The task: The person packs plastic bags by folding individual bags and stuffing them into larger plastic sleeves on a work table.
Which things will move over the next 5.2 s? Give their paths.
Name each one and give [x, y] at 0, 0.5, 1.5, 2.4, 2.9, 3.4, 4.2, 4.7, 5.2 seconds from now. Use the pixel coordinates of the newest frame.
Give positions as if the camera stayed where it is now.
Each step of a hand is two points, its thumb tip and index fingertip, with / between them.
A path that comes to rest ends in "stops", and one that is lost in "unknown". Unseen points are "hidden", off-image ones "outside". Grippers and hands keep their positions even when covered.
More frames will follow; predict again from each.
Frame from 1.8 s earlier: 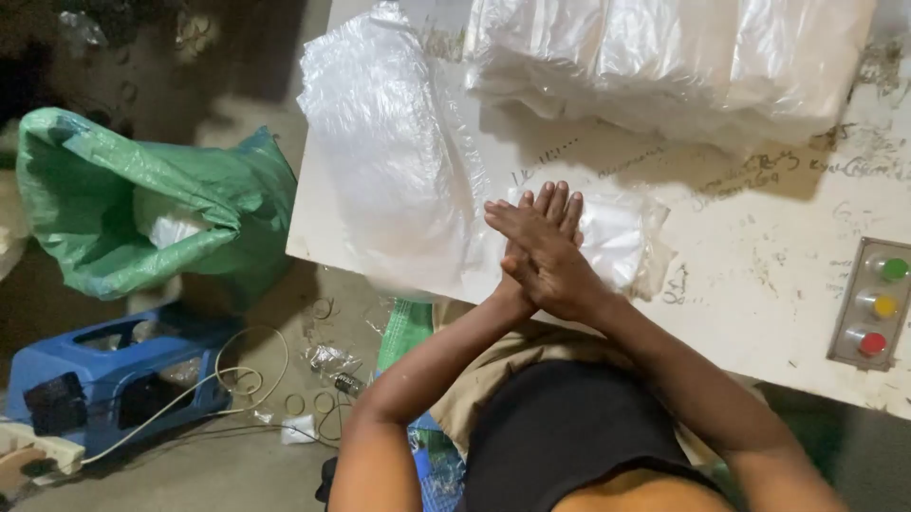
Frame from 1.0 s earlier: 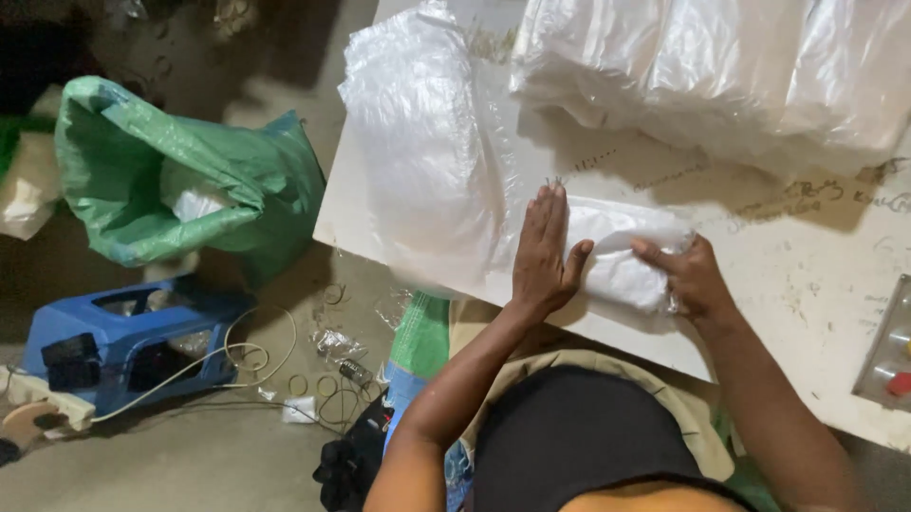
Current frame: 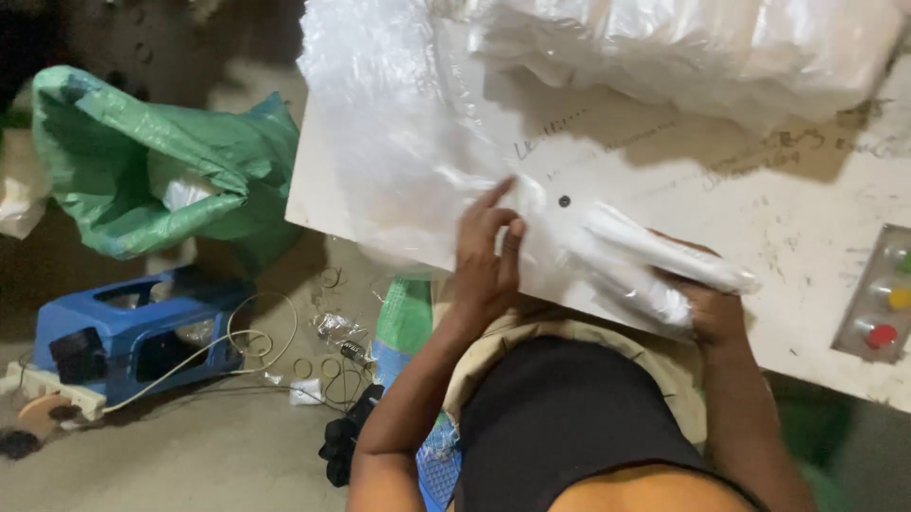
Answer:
folded bundle of white plastic bags: [655, 267] [715, 300] [619, 241] [605, 198] [589, 221] [653, 199] [621, 288] [602, 295] [588, 225]
clear plastic sleeve: [477, 192] [593, 231] [590, 232] [608, 195] [604, 233] [671, 198] [626, 279] [602, 295] [588, 225]
left hand: [517, 224]/[518, 225] [551, 208]/[601, 237] [564, 237]/[541, 230] [654, 282]/[658, 278] [691, 349]/[698, 311] [590, 218]/[584, 158] [634, 240]/[632, 219] [628, 254]/[602, 248] [585, 236]/[574, 231]
right hand: [640, 287]/[653, 244] [724, 351]/[731, 298] [607, 291]/[601, 242] [673, 241]/[666, 238] [655, 264]/[644, 260] [573, 214]/[595, 140] [662, 242]/[663, 222] [632, 253]/[644, 250] outside

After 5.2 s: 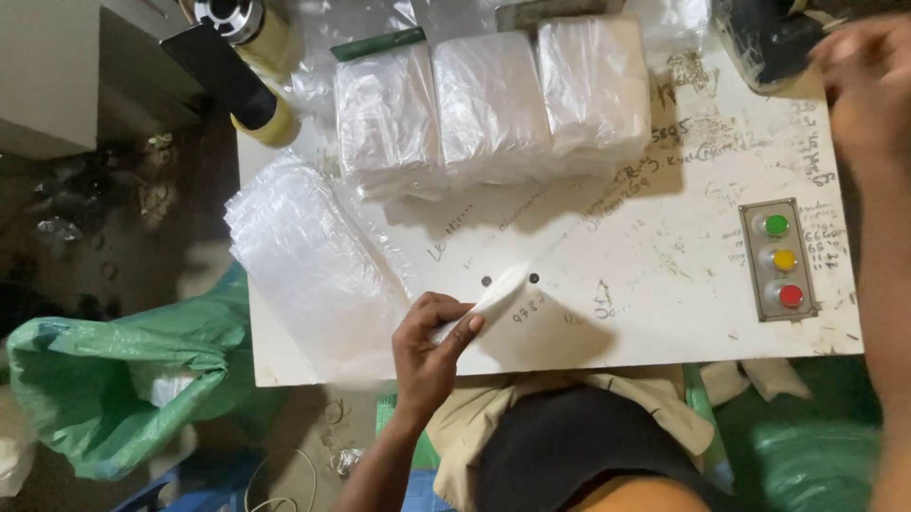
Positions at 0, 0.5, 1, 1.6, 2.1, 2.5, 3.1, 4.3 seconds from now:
folded bundle of white plastic bags: [495, 299] [489, 276] [523, 269] [597, 142] [494, 89] [487, 94] stops
clear plastic sleeve: [495, 299] [489, 276] [523, 269] [597, 142] [494, 89] [487, 94] stops
bundle of translucent plastic bags: hidden hidden hidden hidden [335, 9] [335, 9] [335, 9] [303, 30]
left hand: [483, 317]/[475, 314] [513, 298]/[506, 292] [565, 285]/[562, 288] [473, 307]/[446, 266] [397, 135]/[388, 94] [313, 110]/[305, 96] [264, 103]/[309, 124] [266, 92]/[252, 79]
right hand: [834, 69]/[813, 55] [813, 38]/[817, 57] [568, 269]/[584, 295] [602, 165]/[609, 114] [433, 113]/[437, 64] [538, 11]/outside [685, 116]/[696, 106] [698, 14]/outside

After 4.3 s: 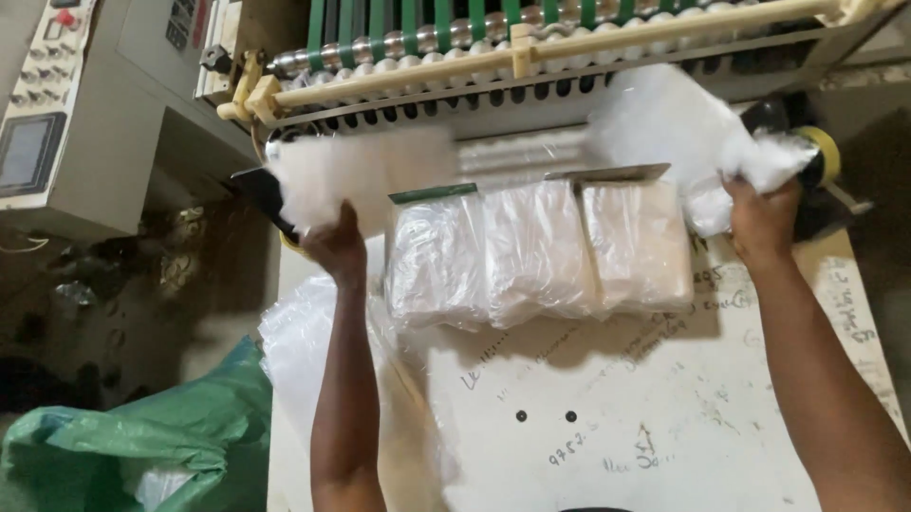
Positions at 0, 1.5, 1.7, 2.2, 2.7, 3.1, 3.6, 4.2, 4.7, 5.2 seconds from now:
bundle of translucent plastic bags: [363, 174] [594, 469] [583, 428] [568, 411] [571, 464] [586, 459] [784, 456] [686, 465] [610, 466] [594, 386]
bundle of translucent plastic bags: [690, 135] [738, 368] stops
clear plastic sleeve: hidden hidden hidden hidden hidden [365, 441] [582, 447] [593, 433] [599, 461] [586, 395]
left hand: [320, 220]/[308, 207] [563, 468]/[559, 458] [549, 462]/[547, 452] [507, 422]/[475, 395] [527, 462]/[499, 425] [381, 481]/[377, 479] [524, 412]/[579, 413] [551, 407]/[544, 413] [553, 439]/[565, 419] outside
right hand: [724, 181]/[739, 160] outside/[598, 472] [616, 458]/[625, 476] [591, 443]/[576, 402] [575, 474]/[570, 455] [601, 474]/[597, 441] [781, 474]/[795, 452] outside/[680, 476] [617, 483]/[606, 452] [624, 402]/[618, 417]

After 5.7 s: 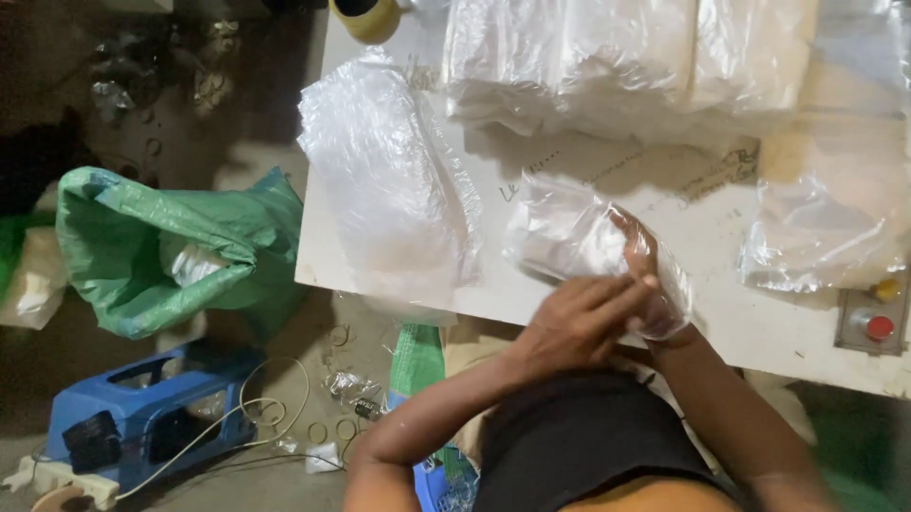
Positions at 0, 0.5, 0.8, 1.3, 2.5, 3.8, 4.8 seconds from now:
bundle of translucent plastic bags: [572, 235] [612, 239] [600, 229] [586, 231] [614, 240] hidden [582, 269]
bundle of translucent plastic bags: [837, 178] [837, 178] [837, 178] [849, 167] [690, 424] [589, 237] [573, 223]
clear plastic sleeve: [591, 249] [639, 238] [621, 229] [613, 233] [632, 255] [632, 255] [581, 269]
left hand: [638, 320]/[651, 286] [605, 245]/[594, 191] [567, 241]/[557, 195] [561, 249]/[541, 213] [620, 385]/[620, 393] [571, 251]/[548, 197] [563, 247]/[513, 205]
right hand: [612, 219]/[584, 243] [747, 197]/[737, 168] [517, 246]/[518, 189] [896, 129]/[897, 115] [736, 452]/[640, 358] [590, 255]/[615, 205] [593, 251]/[594, 230]

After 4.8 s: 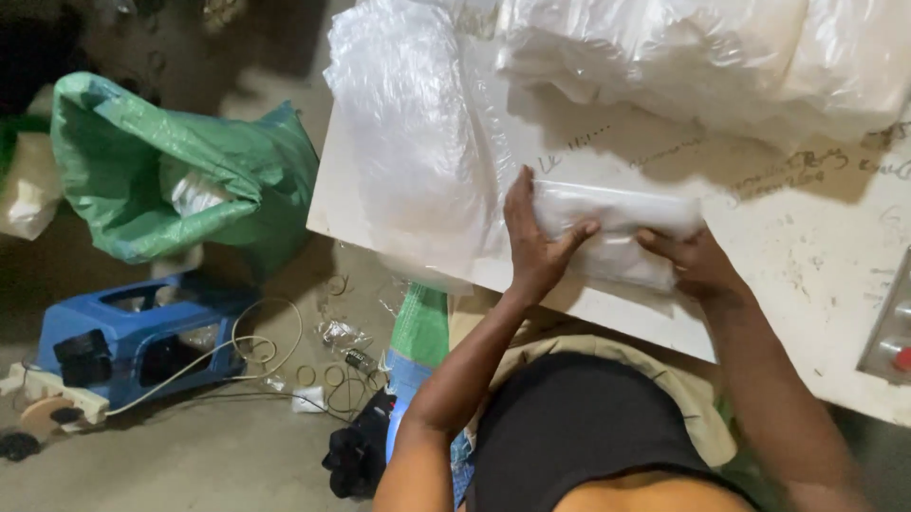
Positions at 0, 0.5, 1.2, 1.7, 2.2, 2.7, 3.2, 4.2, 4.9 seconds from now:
bundle of translucent plastic bags: [615, 263] [616, 299] [671, 329] [711, 352] hidden hidden hidden hidden hidden
bundle of translucent plastic bags: [615, 213] [648, 268] [781, 321] [737, 307] [705, 287] [658, 246] [607, 254] [640, 266] [640, 334]
clear plastic sleeve: [615, 263] [616, 299] [671, 330] [712, 352] hidden hidden hidden hidden hidden
clear plastic sleeve: hidden [444, 184] [668, 278] [662, 271] [675, 278] [659, 246] [632, 267] [645, 254] [636, 335]
left hand: [593, 236]/[546, 183] [430, 233]/[425, 238] [613, 248]/[646, 248] [612, 268]/[606, 264] [618, 255]/[648, 230] [706, 311]/[705, 309] [721, 375]/[737, 348] [614, 277]/[615, 243] [643, 295]/[637, 282]
right hand: [624, 244]/[627, 221] [657, 315]/[641, 263] [763, 345]/[803, 306] [739, 346]/[736, 319] [681, 297]/[685, 260] [715, 240]/[693, 252] [699, 249]/[683, 225] [647, 250]/[677, 209] [649, 300]/[663, 282]

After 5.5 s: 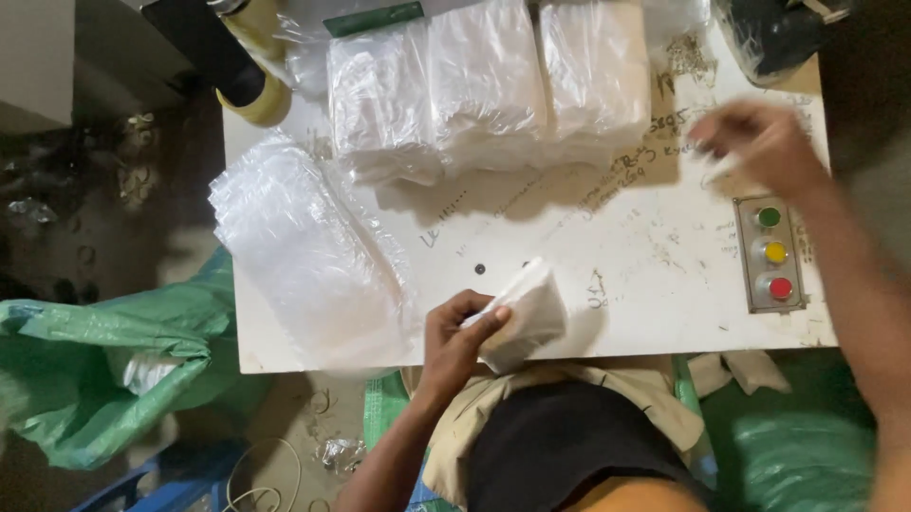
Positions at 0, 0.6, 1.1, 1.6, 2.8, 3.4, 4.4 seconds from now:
bundle of translucent plastic bags: [520, 316] [493, 283] [515, 277] [516, 282] [378, 121] [371, 70] [374, 85]
clear plastic sleeve: [520, 316] [493, 283] [515, 277] [516, 282] [378, 121] [371, 70] [374, 85]
left hand: [507, 311]/[500, 320] [495, 301]/[488, 295] [551, 294]/[554, 290] [553, 295]/[553, 290] [353, 147]/[279, 101] [394, 73]/[363, 28] [232, 87]/[276, 120]
right hand: [720, 130]/[713, 134] [820, 45]/[814, 62] unknown

